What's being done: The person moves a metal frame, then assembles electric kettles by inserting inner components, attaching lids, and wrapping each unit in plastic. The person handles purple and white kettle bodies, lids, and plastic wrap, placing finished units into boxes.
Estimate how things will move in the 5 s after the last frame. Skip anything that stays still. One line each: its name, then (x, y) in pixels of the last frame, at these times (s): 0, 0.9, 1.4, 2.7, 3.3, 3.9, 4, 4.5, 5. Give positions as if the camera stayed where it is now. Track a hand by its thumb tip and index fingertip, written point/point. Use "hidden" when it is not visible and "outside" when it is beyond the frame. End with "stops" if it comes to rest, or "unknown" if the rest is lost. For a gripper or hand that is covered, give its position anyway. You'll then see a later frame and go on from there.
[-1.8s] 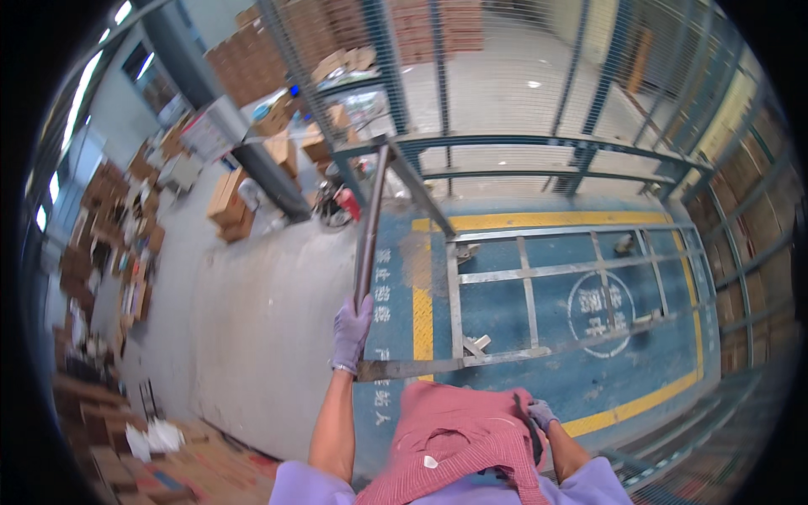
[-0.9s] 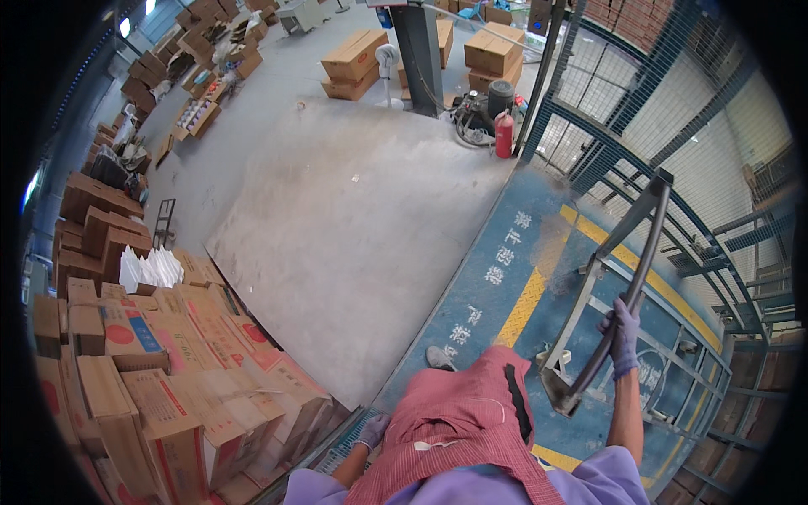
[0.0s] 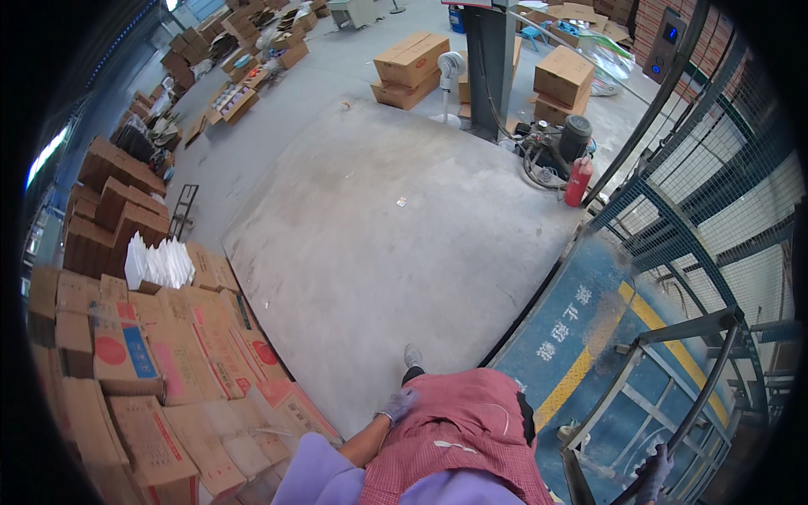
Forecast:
long metal frame cart: (650, 423) (574, 357) (484, 300) hidden (242, 100) (232, 115) (230, 118) (203, 120) (192, 125)
left hand: (417, 390)/(415, 393) (355, 285)/(356, 289) (322, 241)/(322, 247) (233, 177)/(234, 181) (205, 188)/(205, 192) (201, 116)/(203, 115) (198, 118)/(200, 117) (192, 135)/(194, 134) (187, 125)/(188, 120)
right hand: (663, 443)/(661, 449) (590, 415)/(589, 426) (478, 341)/(478, 352) (252, 148)/(257, 148) (234, 130)/(237, 129) (230, 125)/(231, 124) (227, 125)/(227, 124) (200, 127)/(200, 126) (183, 144)/(183, 144)

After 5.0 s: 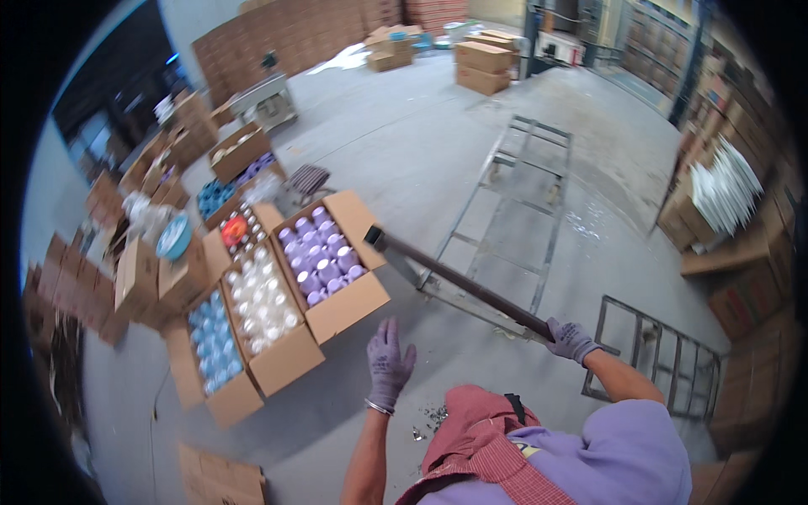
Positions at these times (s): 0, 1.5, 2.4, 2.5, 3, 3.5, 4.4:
long metal frame cart: (505, 227) (545, 349) (571, 245) (571, 224) (586, 179) (587, 154) (528, 108)
left hand: (413, 348)/(394, 319) (415, 491)/(421, 483) (488, 312)/(479, 303) (509, 292)/(499, 283) (645, 265)/(641, 258) (675, 230)/(667, 229) (620, 140)/(615, 146)
right hand: (546, 339)/(553, 326) outside (632, 345)/(636, 339) (642, 320)/(645, 310) (650, 253)/(640, 256) (672, 225)/(665, 226) (619, 139)/(615, 142)

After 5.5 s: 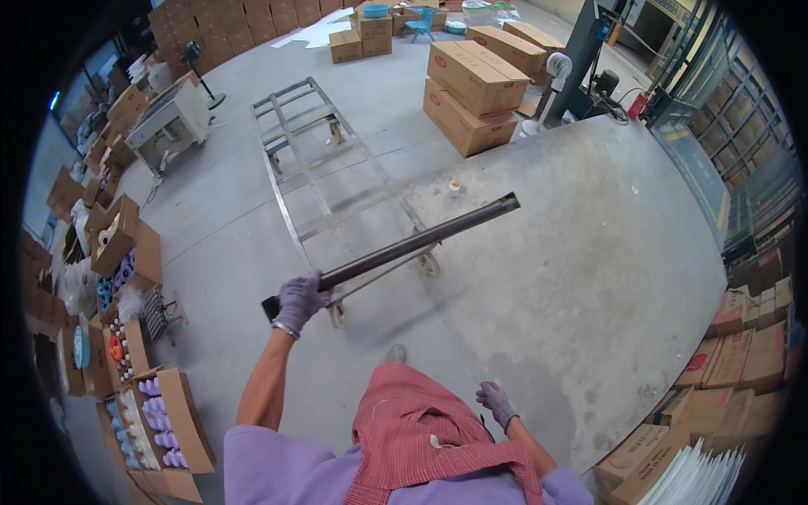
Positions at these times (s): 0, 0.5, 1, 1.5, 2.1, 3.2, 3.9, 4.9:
long metal frame cart: (341, 196) (348, 172) (310, 179) stops
left hand: (332, 289)/(319, 280) (255, 278)/(250, 268) (397, 292)/(393, 290) (550, 185)/(543, 191) (605, 153)/(600, 159) (657, 107)/(655, 109) (662, 115)/(660, 119) (682, 169)/(679, 174)
right hand: (482, 382)/(480, 383) (522, 414)/(516, 417) (585, 306)/(579, 309) (617, 266)/(611, 275) (661, 181)/(658, 187) (707, 72)/(712, 74) (704, 64)/(708, 65) (632, 109)/(632, 110)

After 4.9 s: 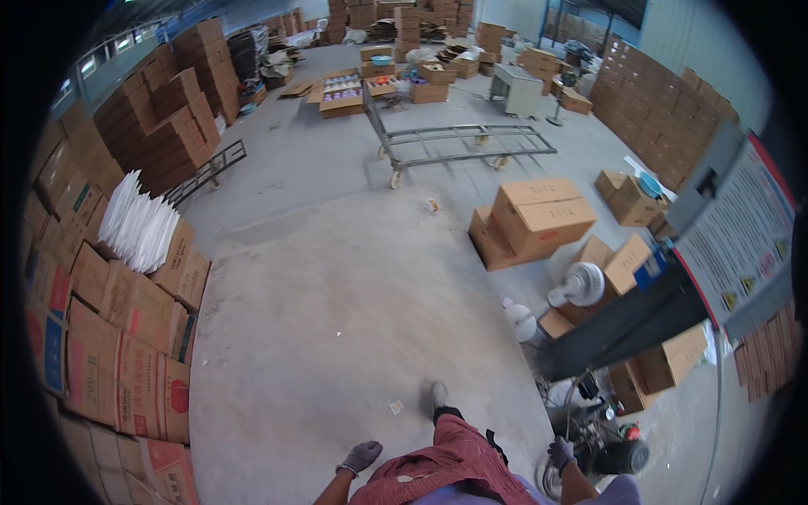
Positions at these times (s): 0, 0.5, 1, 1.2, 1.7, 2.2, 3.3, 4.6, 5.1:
left hand: (378, 447)/(376, 448) (323, 372)/(325, 372) (319, 200)/(319, 205) (306, 167)/(307, 172) (298, 176)/(298, 181) (338, 86)/(340, 88) (386, 74)/(386, 76) (375, 83)/(371, 87) (379, 81)/(379, 83)
right hand: (551, 438)/(549, 441) (385, 254)/(385, 257) (411, 244)/(414, 252) (385, 213)/(384, 218) (317, 115)/(317, 119) (347, 89)/(348, 92) (402, 101)/(401, 105) (394, 74)/(397, 76) (396, 78)/(396, 81)

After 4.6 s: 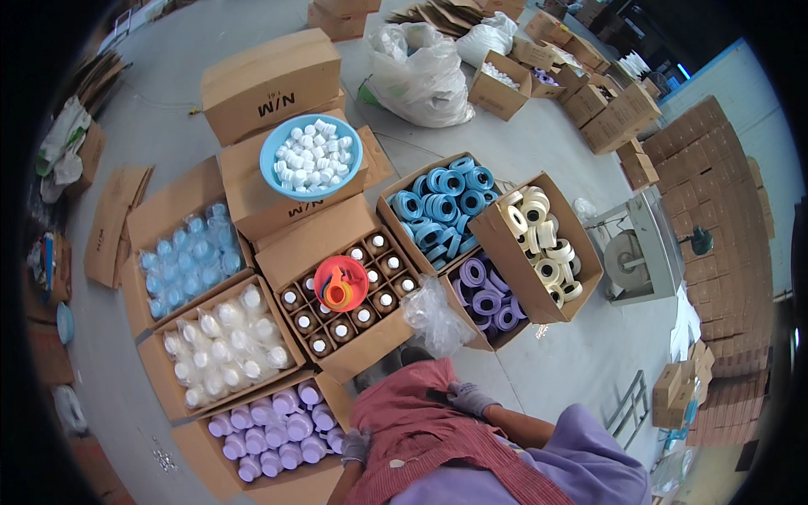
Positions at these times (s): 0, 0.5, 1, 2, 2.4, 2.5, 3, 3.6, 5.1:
orange tape dispenser: (338, 290) (338, 290) (338, 290) (345, 372) (391, 444) (401, 452) (382, 460) (404, 429) (410, 446)
cardboard box of purple kettles: (271, 436) (271, 436) (271, 436) (271, 436) (271, 436) (271, 436) (271, 436) (271, 436) (291, 443)
left hand: (367, 428)/(358, 434) (387, 423)/(381, 419) (364, 374)/(362, 364) (325, 384)/(322, 373) (388, 448)/(379, 445) (391, 454)/(392, 449) (373, 449)/(376, 453) (400, 421)/(398, 420) (359, 434)/(356, 439)
right hand: (444, 396)/(448, 386) (429, 364)/(424, 353) (390, 347)/(381, 335) (363, 352)/(356, 358) (388, 412)/(379, 422) (381, 404)/(370, 411) (378, 376)/(368, 377) (375, 381)/(366, 382) (302, 373)/(291, 369)

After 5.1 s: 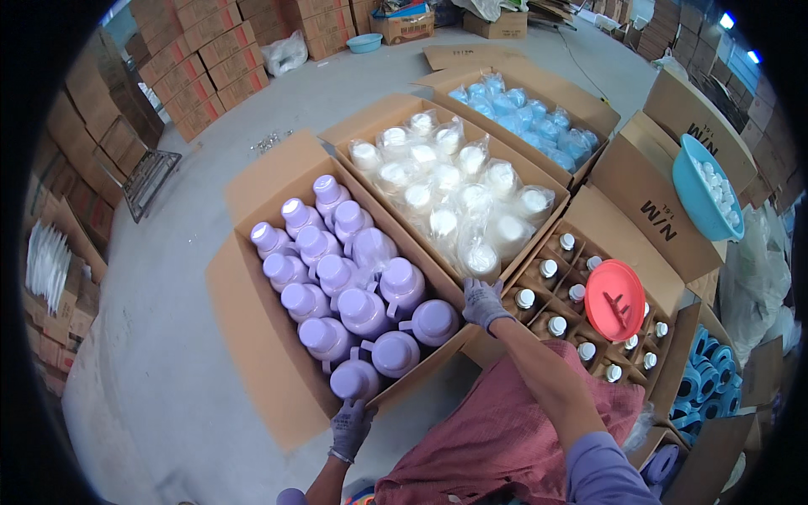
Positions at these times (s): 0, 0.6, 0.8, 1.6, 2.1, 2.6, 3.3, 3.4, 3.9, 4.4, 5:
clear plastic bag: (374, 249) (359, 258) (431, 284) (615, 443) stops
purple cup lid: (350, 381) (350, 381) (350, 381) (291, 330) (637, 310) (620, 306) stops
purple kettle body: (356, 380) (356, 380) (356, 380) (356, 380) (340, 395) (555, 347) (555, 443) (555, 443) (555, 443) (505, 439) (535, 385)
silver glass liner: hidden hidden hidden hidden (591, 352) (589, 356) (586, 359) (600, 364) (639, 340) (606, 362) (566, 385)
left hand: (376, 411)/(365, 407) (391, 277)/(388, 266) (454, 326)/(464, 307) (319, 345)/(306, 317) (338, 409)/(334, 386) (424, 407)/(414, 357) (594, 352)/(596, 346) (603, 333)/(600, 329) (643, 280)/(645, 286) (479, 417)/(486, 384) (504, 398)/(510, 365)
right hand: (466, 303)/(465, 285) (438, 317)/(452, 280) (484, 327)/(484, 290) (602, 390)/(622, 362) (619, 320)/(625, 311) (624, 355)/(629, 318) (588, 368)/(596, 354) (602, 366)/(613, 353) (638, 418)/(666, 398) (542, 496)/(582, 462) (603, 428)/(649, 393)

